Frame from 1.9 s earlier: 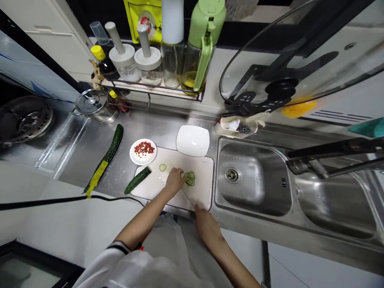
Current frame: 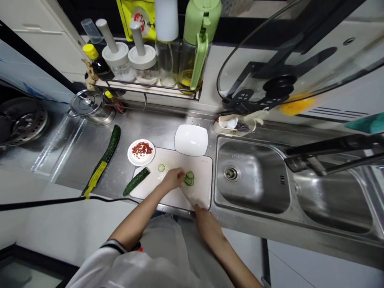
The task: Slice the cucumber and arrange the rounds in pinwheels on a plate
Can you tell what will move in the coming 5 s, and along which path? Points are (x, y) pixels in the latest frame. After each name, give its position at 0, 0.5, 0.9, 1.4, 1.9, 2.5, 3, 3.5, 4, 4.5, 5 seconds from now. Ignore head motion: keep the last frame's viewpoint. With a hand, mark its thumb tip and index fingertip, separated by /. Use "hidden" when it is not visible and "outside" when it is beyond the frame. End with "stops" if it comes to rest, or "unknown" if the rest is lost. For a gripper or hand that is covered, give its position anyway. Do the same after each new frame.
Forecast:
kitchen knife: (190, 201) (189, 199) (188, 195) (187, 194) (190, 197) stops
cucumber slice: (183, 176) (176, 177) (177, 178) (176, 178) (177, 178) (163, 167) stops
cucumber slice: hidden hidden hidden hidden hidden hidden hidden hidden hidden (188, 174) (177, 178)
left hand: (183, 177)/(185, 176) (173, 177)/(174, 176) (171, 177)/(174, 176) (171, 177)/(174, 176) (173, 176)/(174, 177) (159, 167)/(160, 167) (168, 168)/(170, 165) (188, 172)/(191, 171) (188, 172)/(191, 172) (189, 174)/(191, 174) (173, 176)/(175, 177)
right hand: (204, 216)/(196, 211) (202, 213)/(196, 211) (198, 207)/(192, 203) (198, 206)/(191, 201) (204, 214)/(196, 208) (206, 217)/(197, 211) stops

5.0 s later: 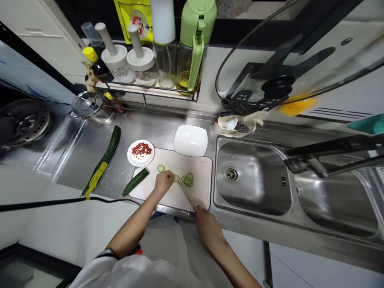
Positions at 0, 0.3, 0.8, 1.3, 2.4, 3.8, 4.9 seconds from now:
kitchen knife: (189, 200) (187, 194) (184, 193) (183, 192) (187, 200) (187, 202) (187, 195)
cucumber slice: (176, 178) (175, 178) (175, 178) (175, 178) (162, 167) stops
cucumber slice: hidden hidden hidden hidden hidden (188, 176) (177, 178)
left hand: (172, 177)/(174, 178) (170, 177)/(172, 178) (170, 177)/(172, 178) (170, 177)/(172, 178) (159, 169)/(160, 164) (186, 175)/(188, 174) (172, 177)/(174, 178)
right hand: (202, 216)/(197, 213) (197, 207)/(192, 201) (195, 206)/(189, 199) (192, 206)/(188, 199) (200, 218)/(193, 213) (200, 216)/(194, 212) (197, 207)/(191, 202)

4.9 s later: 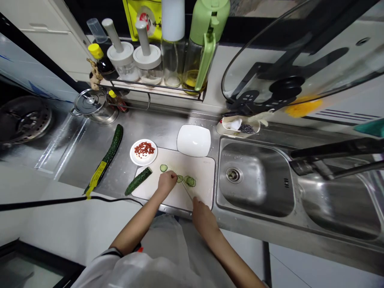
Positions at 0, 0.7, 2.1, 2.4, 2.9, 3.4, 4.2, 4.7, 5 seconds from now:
kitchen knife: (190, 195) (190, 197) (191, 202) (192, 203) (193, 204) (193, 202) (190, 194) (188, 193) (190, 197)
cucumber slice: (179, 178) (180, 178) (164, 168) stops
cucumber slice: hidden hidden hidden (189, 178) (189, 178) (183, 178) (179, 178) stops
left hand: (175, 177)/(177, 178) (175, 177)/(177, 178) (180, 175)/(182, 172) (189, 180)/(192, 178) (189, 180)/(191, 181) (179, 177)/(182, 177) (175, 177)/(177, 176) stops
right hand: (200, 207)/(194, 203) (200, 211)/(194, 205) (204, 219)/(197, 215) (205, 218)/(198, 216) (205, 217)/(198, 214) (205, 218)/(199, 215) (200, 207)/(194, 203) (198, 206)/(192, 201) (202, 213)/(195, 210)

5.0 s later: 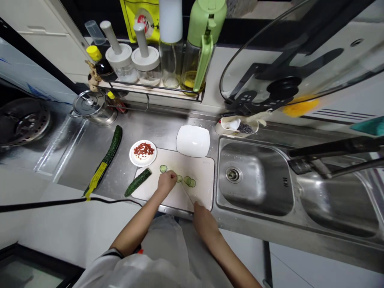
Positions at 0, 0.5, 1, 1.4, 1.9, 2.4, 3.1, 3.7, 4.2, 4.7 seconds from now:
cucumber slice: (179, 178) (169, 170) (165, 168) stops
cucumber slice: hidden hidden hidden (187, 179) (188, 180) (187, 180) (181, 179) stops
left hand: (174, 177)/(177, 178) (165, 171)/(167, 171) (160, 170)/(162, 167) (180, 176)/(180, 173) (185, 180)/(187, 179) (185, 182)/(186, 179) (179, 178)/(180, 178) (175, 177)/(177, 178) stops
right hand: (202, 214)/(195, 210) (204, 218)/(197, 215) (205, 217)/(198, 214) (204, 216)/(197, 215) (204, 218)/(198, 216) (205, 217)/(198, 216) (208, 220)/(200, 217) (200, 210)/(194, 205) (198, 208)/(192, 204) (204, 221)/(197, 217)

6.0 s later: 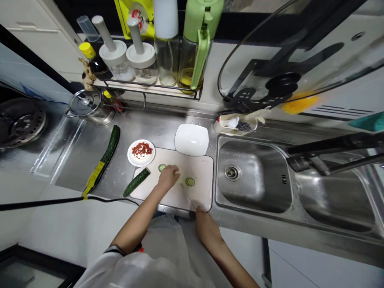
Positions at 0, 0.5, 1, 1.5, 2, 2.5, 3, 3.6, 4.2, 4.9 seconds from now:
kitchen knife: (191, 201) (191, 202) (191, 203) (192, 203) (191, 199) (187, 194) (186, 192) (189, 198) (189, 199) (190, 203)
cucumber slice: (190, 182) (190, 182) (190, 182) (189, 181) (178, 179) (177, 179) (176, 178) (175, 177) (163, 168) (162, 168)
left hand: (178, 174)/(179, 172) (185, 181)/(187, 179) (186, 181)/(189, 180) (187, 180)/(189, 181) (173, 177)/(175, 178) (172, 177)/(175, 178) (173, 177)/(175, 177) (172, 176)/(174, 176) (159, 169)/(161, 165) (188, 180)/(189, 180)
right hand: (204, 218)/(198, 215) (203, 217)/(197, 215) (204, 216)/(197, 214) (204, 216)/(197, 215) (205, 216)/(197, 210) (198, 207)/(192, 198) (196, 205)/(191, 197) (202, 215)/(195, 209) stops

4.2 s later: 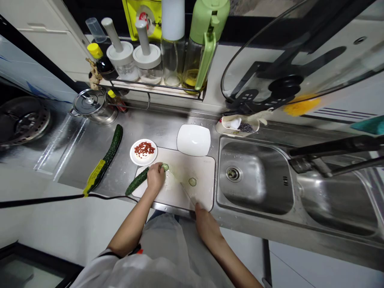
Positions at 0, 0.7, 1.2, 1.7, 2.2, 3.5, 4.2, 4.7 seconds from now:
cucumber slice: (193, 182) (193, 182) (193, 182) (192, 182) (192, 181) (181, 178) (181, 178) (169, 168)
left hand: (161, 169)/(163, 165) (190, 180)/(191, 180) (191, 181)/(192, 180) (194, 180)/(194, 180) (191, 180)/(193, 180) (176, 176)/(178, 177) (178, 176)/(178, 177) (167, 169)/(167, 171)
right hand: (203, 215)/(196, 209) (201, 214)/(196, 211) (201, 215)/(196, 210) (202, 214)/(196, 209) (202, 214)/(196, 210) (201, 206)/(195, 200) (205, 213)/(198, 207) (206, 214)/(198, 210)

